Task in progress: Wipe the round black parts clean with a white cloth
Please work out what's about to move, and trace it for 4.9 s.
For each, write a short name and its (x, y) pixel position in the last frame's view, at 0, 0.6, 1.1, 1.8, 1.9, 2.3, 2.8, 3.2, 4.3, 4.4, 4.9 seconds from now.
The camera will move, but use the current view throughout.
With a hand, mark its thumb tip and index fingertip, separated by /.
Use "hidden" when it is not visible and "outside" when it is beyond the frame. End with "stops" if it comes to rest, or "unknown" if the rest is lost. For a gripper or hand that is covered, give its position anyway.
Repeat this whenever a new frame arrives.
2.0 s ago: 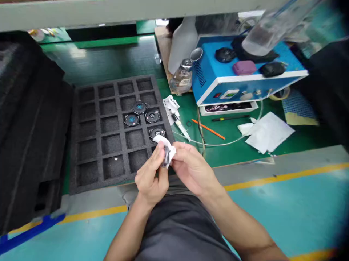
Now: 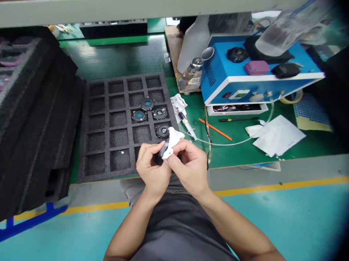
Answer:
round black watch part: (164, 151) (165, 151) (163, 150) (166, 150) (166, 150) (163, 150) (163, 171) (151, 141) (162, 140) (164, 140) (163, 151)
white wiping cloth: (173, 141) (176, 141) (173, 144) (174, 139) (175, 139) (170, 143) (176, 144) (187, 140) (194, 146) (190, 147) (175, 146)
left hand: (168, 151)/(167, 144) (171, 148)/(165, 154) (170, 149)/(168, 140) (169, 152)/(171, 140) (168, 152)/(170, 140) (168, 154)/(163, 148) (170, 167)/(154, 172) (159, 139)/(150, 136) (168, 143)/(162, 132) (169, 144)/(162, 131) (169, 147)/(172, 143)
right hand: (168, 154)/(174, 159) (175, 144)/(180, 150) (170, 151)/(176, 154) (168, 154)/(176, 157) (167, 156)/(175, 158) (166, 155)/(174, 159) (180, 144)/(180, 146) (197, 148)/(197, 151) (198, 132)/(200, 126) (192, 132)/(192, 130) (168, 143)/(166, 144)

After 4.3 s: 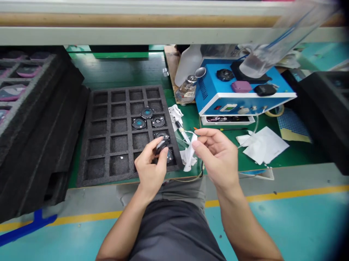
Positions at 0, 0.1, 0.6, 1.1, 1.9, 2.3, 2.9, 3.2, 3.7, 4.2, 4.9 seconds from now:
round black watch part: (161, 146) (163, 147) (162, 156) (167, 152) (170, 152) (171, 151) (165, 151) (163, 149) (155, 147) (155, 146) (164, 151)
white wiping cloth: (190, 152) (186, 153) (173, 152) (178, 153) (175, 154) (175, 153) (175, 153) (176, 152) (197, 145) (205, 136) (171, 157)
left hand: (167, 149)/(162, 140) (167, 150)/(161, 138) (167, 153)/(170, 149) (171, 154)/(169, 150) (168, 156)/(171, 151) (168, 156)/(172, 151) (168, 153)/(165, 146) (167, 151)/(163, 146) (161, 148)/(154, 146) (161, 148)/(154, 144) (165, 153)/(164, 149)
right hand: (193, 140)/(195, 135) (188, 140)/(188, 138) (166, 149)/(165, 150) (186, 143)/(183, 147) (175, 151)/(175, 151) (174, 152)/(176, 157) (184, 158)/(178, 145) (178, 164)/(176, 155) (212, 145)/(203, 146) (230, 132)/(218, 131) (169, 150)/(172, 155)

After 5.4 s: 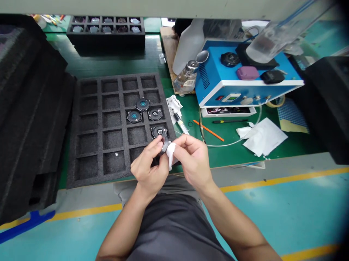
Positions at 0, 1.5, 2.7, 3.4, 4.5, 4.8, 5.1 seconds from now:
white wiping cloth: (171, 154) (170, 160) (176, 139) (177, 148) (172, 152) stops
left hand: (162, 150)/(164, 145) (166, 152)/(164, 144) (167, 152)/(169, 150) stops
right hand: (168, 146)/(172, 152) (169, 160)/(175, 163) (177, 136)/(174, 139) (180, 143)/(181, 147) (170, 152)/(175, 157) (168, 158)/(174, 161) (170, 154)/(175, 159)

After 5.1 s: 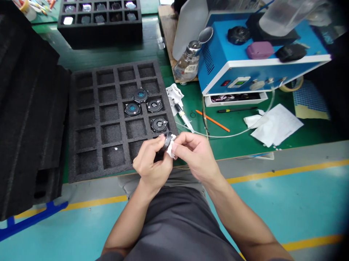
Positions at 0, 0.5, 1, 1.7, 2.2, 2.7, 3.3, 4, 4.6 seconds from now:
white wiping cloth: (171, 147) (171, 147) (172, 145) (171, 146) (181, 130) (180, 139) (177, 131) (179, 139) (180, 138)
left hand: (167, 146)/(169, 143) (167, 146)/(170, 143) (167, 145)/(171, 143) (167, 147)/(167, 142) (169, 143)/(164, 129) (173, 145)/(161, 147) (171, 146)/(161, 150) (168, 143)/(159, 146) (166, 141)/(160, 136)
right hand: (168, 147)/(174, 152) (169, 146)/(174, 150) (171, 144)/(175, 149) (165, 154)/(172, 158) (190, 124)/(192, 129) (183, 146)/(186, 149) (183, 126)/(183, 131) (224, 118)/(221, 113) (220, 116)/(214, 118)

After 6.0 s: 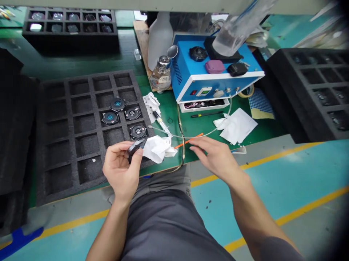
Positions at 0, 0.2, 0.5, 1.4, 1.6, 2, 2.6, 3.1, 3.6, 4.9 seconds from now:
round black watch part: (136, 147) (137, 147) (135, 149) (139, 153) stops
white wiping cloth: (155, 149) (156, 148) (154, 150) (150, 151) (149, 152) (149, 152) (150, 151) (149, 151) (151, 154) (154, 147)
orange stick: (188, 141) (188, 144) (205, 147) hidden hidden hidden hidden (179, 150) (180, 149) (191, 143)
left hand: (142, 149)/(129, 147) (143, 149)/(131, 147) (141, 150)/(130, 148) (144, 152)/(141, 150) (144, 154)/(143, 150) (143, 155)/(143, 151) (143, 154)/(145, 150) (145, 154)/(146, 149) (145, 154)/(143, 150) (145, 153)/(137, 153)
right hand: (191, 147)/(187, 144) (185, 144)/(185, 145) (205, 147)/(205, 152) (165, 152)/(155, 151) (157, 159)/(146, 159) (158, 157)/(149, 157) (159, 154)/(151, 155) (155, 155)/(148, 157) (160, 159)/(150, 163) (161, 147)/(153, 148)

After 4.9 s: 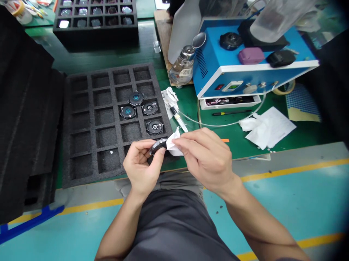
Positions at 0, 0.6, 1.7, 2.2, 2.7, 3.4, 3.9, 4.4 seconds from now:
round black watch part: (158, 146) (158, 148) (158, 147) (158, 147) (159, 146) (158, 146) (154, 148) (147, 151)
white wiping cloth: (174, 143) (171, 144) (171, 144) (171, 144) (169, 145) (167, 152) (182, 149) (208, 139)
orange stick: (223, 141) (223, 143) (229, 146) (227, 145) (222, 142) (209, 150) hidden hidden
left hand: (163, 148)/(155, 147) (164, 148)/(157, 146) (160, 148)/(162, 144) (160, 148)/(163, 143) (160, 149)/(163, 142) (161, 149)/(157, 144) (156, 147)/(149, 139) (152, 150)/(144, 137)
right hand: (182, 143)/(172, 143) (176, 146)/(168, 147) (181, 146)/(173, 145) (182, 146)/(171, 146) (179, 147)/(169, 148) (176, 162)/(161, 165) (201, 144)/(198, 143) (224, 136)/(232, 125)

